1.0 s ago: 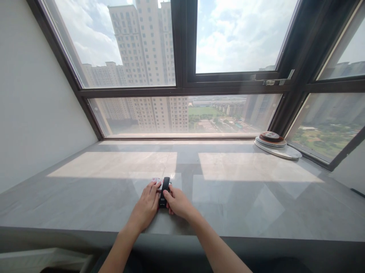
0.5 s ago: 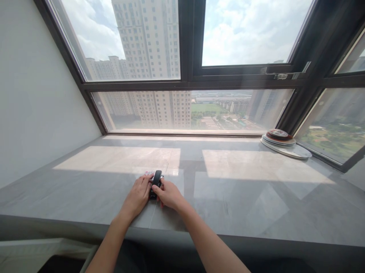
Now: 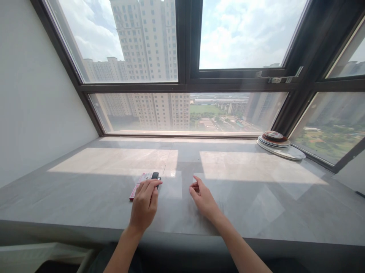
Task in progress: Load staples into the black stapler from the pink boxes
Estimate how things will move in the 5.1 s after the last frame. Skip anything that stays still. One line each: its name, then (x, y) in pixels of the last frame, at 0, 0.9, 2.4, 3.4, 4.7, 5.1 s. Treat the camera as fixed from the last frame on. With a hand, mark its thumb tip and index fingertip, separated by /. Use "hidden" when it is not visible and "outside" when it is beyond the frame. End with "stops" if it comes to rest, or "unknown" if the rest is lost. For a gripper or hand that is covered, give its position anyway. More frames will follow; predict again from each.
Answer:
black stapler: (155, 179) (153, 187) (153, 187) (153, 187) (163, 189) (194, 187)
left hand: (157, 188)/(163, 181) (194, 197)/(193, 183) unknown

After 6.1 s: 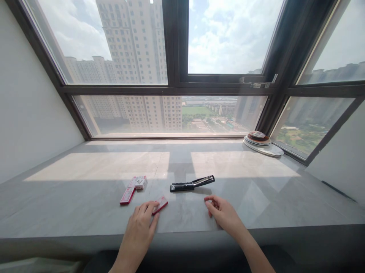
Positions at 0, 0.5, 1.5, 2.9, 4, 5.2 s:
black stapler: (191, 185) (191, 185) (191, 185) (189, 189) (183, 189) (204, 193)
pink staple box: (160, 206) (194, 202) (193, 203) (190, 202) (190, 202) (190, 196)
left hand: (157, 213)/(160, 204) (183, 210)/(185, 197) (182, 202)/(183, 197) (177, 197)/(177, 192) (177, 197)/(176, 193) (198, 206)/(193, 188)
right hand: (207, 202)/(205, 202) (204, 197)/(207, 202) (204, 201)/(201, 196) (180, 190)/(178, 190) (181, 188)/(185, 185) (205, 189)/(202, 185)

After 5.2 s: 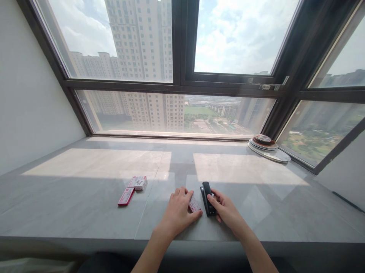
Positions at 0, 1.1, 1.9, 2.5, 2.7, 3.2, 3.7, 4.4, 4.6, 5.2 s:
black stapler: (208, 199) (195, 199) stops
pink staple box: (194, 205) (190, 212) stops
pink staple box: (126, 196) hidden (162, 208) (190, 205) (189, 208) (189, 208) (189, 208) (189, 208) (189, 208) (190, 212)
pink staple box: (132, 183) (132, 183) (132, 183) (132, 183) (132, 183) (132, 183) (158, 211) (188, 205) stops
small white printed box: (140, 183) (140, 183) (140, 183) (140, 183) (140, 183) (140, 183) (140, 183) (140, 183) (151, 182) (188, 189)
left hand: (201, 214)/(197, 193) (150, 195)/(148, 187) (168, 219)/(156, 210) (197, 224)/(193, 196) (159, 184)/(163, 175) (135, 198)/(131, 185) (158, 219)/(159, 200) (155, 180)/(153, 178) (152, 176)/(151, 179) (187, 188)/(186, 187)
right hand: (210, 195)/(206, 190) (197, 197)/(196, 191) (197, 197)/(196, 191) (196, 199)/(196, 193) (197, 198)/(197, 192) (196, 199)/(197, 191) (196, 199)/(196, 192) (200, 205)/(204, 192) (194, 216)/(202, 195) (192, 219)/(192, 199)

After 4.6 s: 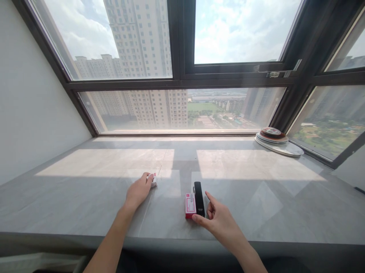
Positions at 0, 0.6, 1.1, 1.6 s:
black stapler: (199, 199) (199, 197) (251, 183) (264, 184)
pink staple box: (190, 217) (190, 215) (247, 198) (259, 197)
pink staple box: (190, 214) (190, 212) (247, 195) (258, 193)
pink staple box: (190, 204) (191, 202) (246, 188) (258, 187)
small white printed box: (152, 180) (190, 187) (237, 174) (247, 175)
left hand: (153, 174)/(152, 178) (188, 185)/(188, 185) (241, 174)/(234, 175) (247, 176)/(229, 171)
right hand: (196, 215)/(205, 192) (194, 218)/(194, 197) (250, 201)/(248, 195) (266, 196)/(270, 174)

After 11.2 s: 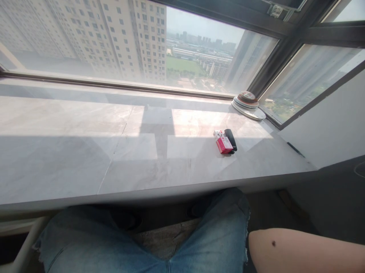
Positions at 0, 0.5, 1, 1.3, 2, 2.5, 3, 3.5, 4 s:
black stapler: (230, 140) (230, 140) (230, 140) (230, 139) (173, 147) (191, 152) (190, 153) (188, 153) (186, 150)
pink staple box: (224, 149) (224, 149) (224, 149) (224, 149) (159, 151) (148, 149) (148, 149) (149, 149) (156, 162)
pink staple box: (224, 146) (224, 146) (224, 146) (224, 146) (158, 147) (131, 136) (128, 135) stops
pink staple box: (225, 143) (225, 143) (225, 143) (225, 143) (156, 144) (130, 133) (115, 141) (110, 146) (110, 146)
small white printed box: (218, 135) (218, 135) (218, 135) (218, 135) (165, 135) (163, 133) stops

